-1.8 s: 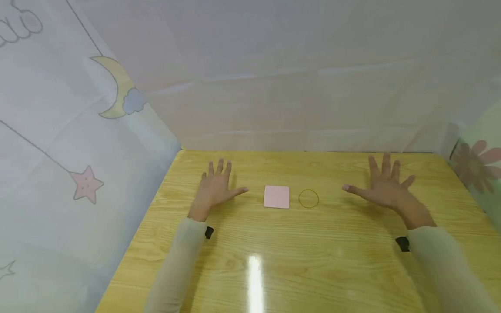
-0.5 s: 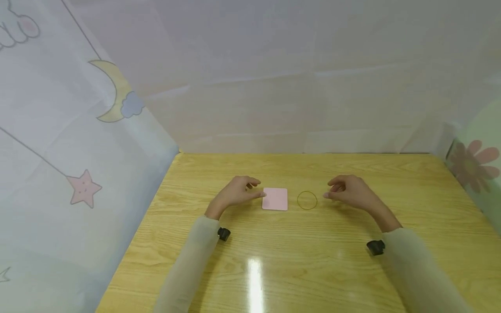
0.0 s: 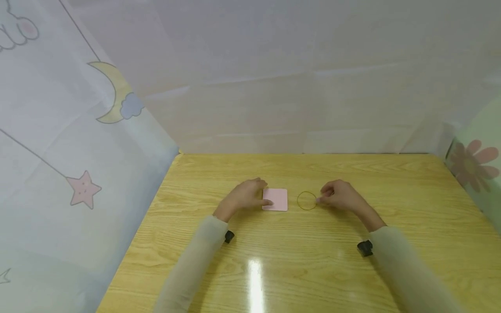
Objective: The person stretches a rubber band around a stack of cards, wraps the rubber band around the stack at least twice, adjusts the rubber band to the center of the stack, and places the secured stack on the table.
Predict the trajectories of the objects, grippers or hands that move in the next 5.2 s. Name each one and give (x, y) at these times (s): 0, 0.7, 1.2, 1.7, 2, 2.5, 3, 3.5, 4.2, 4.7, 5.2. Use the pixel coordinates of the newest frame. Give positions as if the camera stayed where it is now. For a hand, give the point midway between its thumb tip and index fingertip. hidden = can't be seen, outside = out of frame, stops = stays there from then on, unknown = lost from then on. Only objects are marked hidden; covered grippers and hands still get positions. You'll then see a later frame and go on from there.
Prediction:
right hand: (324, 197) (320, 199) (319, 200) (322, 200) (322, 201) (326, 198) (326, 197) (321, 199) (323, 200) (319, 198) (310, 194)

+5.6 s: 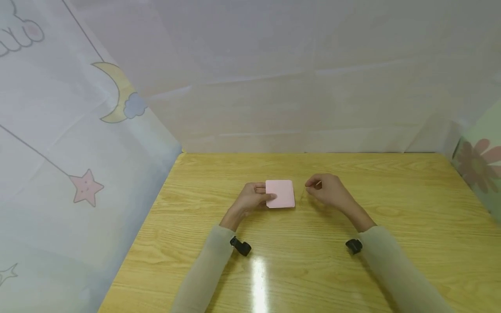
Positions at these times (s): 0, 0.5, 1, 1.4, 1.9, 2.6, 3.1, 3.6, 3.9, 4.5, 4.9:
stack of pink cards: (280, 194) (281, 194) (282, 195) (281, 194) (279, 188) (274, 182) (272, 177) (272, 175) (272, 172) stops
yellow rubber band: (305, 197) (299, 190) (296, 190) (292, 188) (288, 182) (284, 181) (282, 179) (282, 176) (282, 176) (280, 177) (279, 173)
left hand: (281, 193) (283, 193) (283, 194) (283, 193) (279, 187) (274, 182) (272, 178) (272, 174) (271, 172) stops
right hand: (313, 189) (309, 181) (302, 184) (300, 187) (298, 192) (297, 199) (296, 201) (297, 200) (298, 199) (287, 199) (286, 186)

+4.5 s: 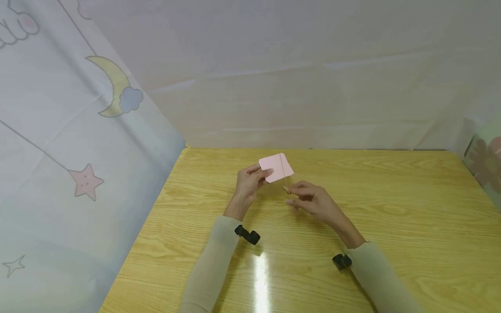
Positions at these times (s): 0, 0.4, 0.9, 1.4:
yellow rubber band: (285, 174) (284, 170) (283, 165) (284, 161)
right hand: (292, 196) (291, 183) (296, 173) (302, 170)

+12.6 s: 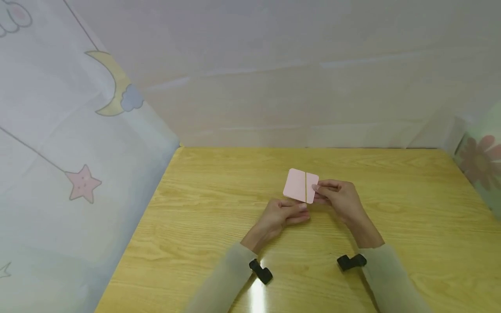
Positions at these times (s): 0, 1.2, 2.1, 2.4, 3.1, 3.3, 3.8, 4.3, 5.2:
left hand: (311, 208) (311, 198) (308, 200) (311, 202) (314, 205) (312, 204) (312, 202) (310, 204) (296, 191)

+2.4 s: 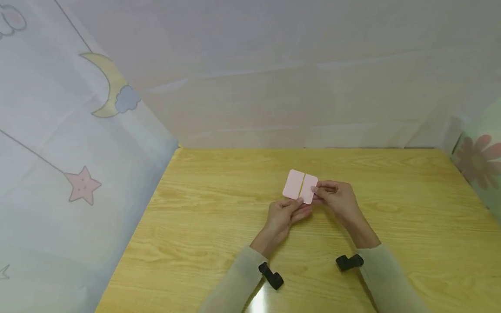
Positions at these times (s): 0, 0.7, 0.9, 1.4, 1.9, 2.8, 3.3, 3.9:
stack of pink cards: (301, 187) (301, 188) (305, 186) (303, 187) (303, 188) (302, 192) (301, 196) (298, 198)
yellow rubber band: (301, 186) (301, 188) (305, 187) (303, 187) (303, 188) (302, 192) (302, 196) (299, 198)
left hand: (310, 202) (313, 206) (311, 204) (311, 202) (308, 204) (295, 192) (294, 192) (292, 195)

